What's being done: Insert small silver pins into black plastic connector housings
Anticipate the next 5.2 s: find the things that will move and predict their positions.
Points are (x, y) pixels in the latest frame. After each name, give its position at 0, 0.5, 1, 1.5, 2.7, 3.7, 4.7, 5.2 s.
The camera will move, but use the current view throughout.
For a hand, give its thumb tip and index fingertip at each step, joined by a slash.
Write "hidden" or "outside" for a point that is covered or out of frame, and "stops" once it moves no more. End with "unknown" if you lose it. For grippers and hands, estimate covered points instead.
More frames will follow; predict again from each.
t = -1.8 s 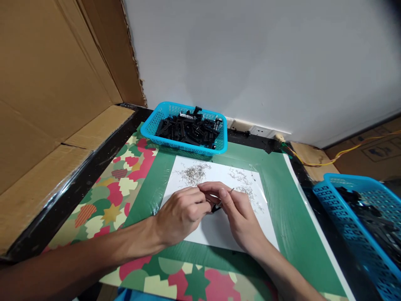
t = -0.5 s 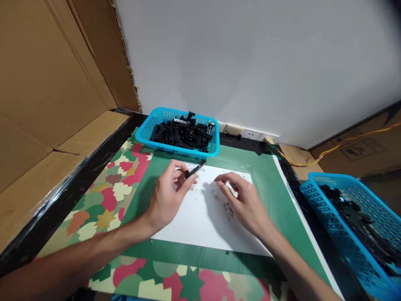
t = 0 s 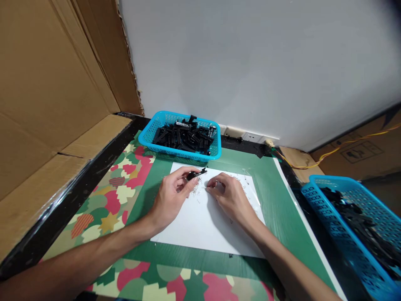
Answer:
black plastic connector housing: (196, 174) (201, 174) (201, 174) (201, 175) (201, 176) (202, 187) (209, 186) (208, 184)
thin metal pick tool: hidden hidden hidden hidden hidden (223, 194) (235, 200) (235, 198)
left hand: (199, 178)/(199, 173) (201, 181)/(201, 181) (201, 182)/(201, 182) (201, 182)/(200, 183) (201, 181)/(200, 182) (203, 186)/(203, 192) (207, 188)/(203, 197) (206, 187)/(204, 195)
right hand: (211, 187)/(209, 188) (211, 187)/(209, 186) (212, 188)/(209, 187) (214, 188)/(210, 190) (208, 185)/(204, 188) (210, 188)/(208, 191) (212, 193)/(209, 194) (215, 192)/(215, 195)

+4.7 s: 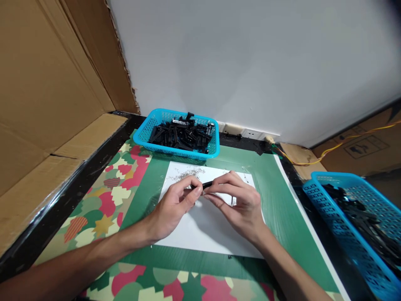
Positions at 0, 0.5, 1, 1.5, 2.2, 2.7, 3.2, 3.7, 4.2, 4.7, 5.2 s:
black plastic connector housing: (206, 186) (205, 183) (197, 174) (195, 172) (201, 180) (210, 197) stops
thin metal pick tool: (232, 201) (232, 198) hidden hidden hidden hidden hidden hidden hidden hidden (229, 173)
left hand: (203, 188)/(200, 197) (203, 187)/(201, 195) (190, 173)/(195, 178) (189, 171)/(193, 178) (198, 180)/(200, 185) (210, 203)/(212, 205) (210, 207)/(213, 208) (210, 206)/(213, 210) (210, 206)/(212, 210) stops
right hand: (209, 193)/(205, 194) (211, 192)/(211, 195) (221, 198)/(220, 205) (205, 195)/(200, 200) (211, 192)/(211, 197) (216, 188)/(218, 193) (220, 192)/(219, 195) (218, 191)/(217, 194) (218, 191)/(216, 193) (217, 190)/(215, 195) (225, 172)/(217, 177)

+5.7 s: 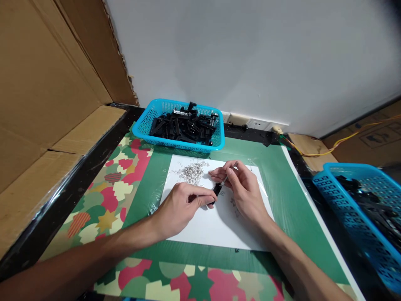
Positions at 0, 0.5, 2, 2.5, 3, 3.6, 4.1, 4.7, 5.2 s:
black plastic connector housing: (216, 192) (215, 193) (275, 172) hidden hidden hidden hidden hidden hidden
black plastic connector housing: hidden hidden hidden hidden hidden (211, 182) (204, 190) (204, 177) (215, 196)
left hand: (215, 198)/(218, 204) (213, 197)/(215, 206) (205, 141)/(203, 146) (181, 121)/(175, 123) (172, 111)/(171, 116) (213, 176)/(207, 179) (211, 178)/(206, 187) (214, 189)/(215, 169) (208, 185)/(200, 205)
right hand: (228, 166)/(225, 171) (226, 171)/(223, 177) (284, 180)/(282, 178) unknown

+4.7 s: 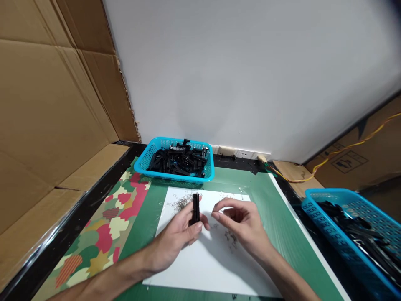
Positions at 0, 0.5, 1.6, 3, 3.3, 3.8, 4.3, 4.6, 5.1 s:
black plastic connector housing: (195, 210) (205, 229) (201, 264) (205, 225) (205, 221) (201, 223) (201, 226) (201, 225) (203, 222)
thin metal pick tool: hidden hidden hidden hidden hidden (205, 213) (206, 218) (205, 218) (219, 208)
left hand: (203, 222)/(206, 201) (198, 217)/(192, 239) unknown
right hand: (214, 213)/(214, 215) (219, 216)/(222, 217) (199, 241)/(194, 245) (219, 226)/(215, 227) (220, 215)/(211, 216) (211, 215)/(207, 220) (210, 216)/(206, 221) (210, 216)/(206, 224) (211, 220)/(203, 223)

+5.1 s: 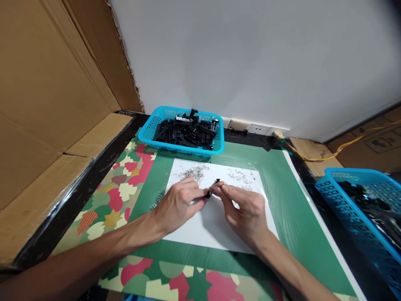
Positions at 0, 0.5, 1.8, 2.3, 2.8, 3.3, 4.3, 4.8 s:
black plastic connector housing: (210, 191) (205, 176) (207, 176) (206, 177) (188, 158) (192, 162) (202, 181) (202, 176)
thin metal pick tool: (230, 179) (248, 169) (229, 175) (229, 186) (228, 195) (207, 184) (210, 195) (219, 196)
left hand: (205, 196)/(205, 203) (202, 183)/(202, 178) (212, 192)/(217, 189) (211, 191)/(211, 198) (192, 168)/(197, 172) (194, 172)/(199, 178) (210, 183)/(206, 193) (209, 187)/(207, 195)
right hand: (219, 191)/(211, 193) (243, 173)/(236, 177) (223, 181)/(224, 188) (214, 187)/(215, 191) (228, 195)/(226, 202) (208, 185)/(203, 187) (218, 189)/(209, 189) (217, 191)/(213, 195)

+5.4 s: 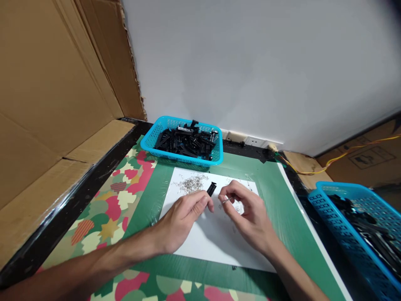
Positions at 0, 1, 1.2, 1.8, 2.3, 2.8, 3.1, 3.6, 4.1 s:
black plastic connector housing: (210, 191) (213, 201) stops
thin metal pick tool: (225, 201) (224, 197) (223, 197) (221, 198) (220, 200) (223, 194) (225, 190) stops
left hand: (208, 197)/(211, 214) (212, 201)/(211, 219) (212, 201)/(211, 219) (212, 202)/(210, 218) (211, 204)/(209, 219) (210, 202)/(208, 218) (211, 202)/(209, 219) (209, 206)/(206, 220) (209, 206)/(205, 219)
right hand: (224, 196)/(223, 202) (224, 198)/(221, 201) (224, 198)/(221, 200) (221, 198)/(218, 200) (222, 200)/(218, 203) (224, 186)/(216, 189) (224, 183)/(217, 189) (221, 185)/(215, 190) (223, 186)/(217, 194)

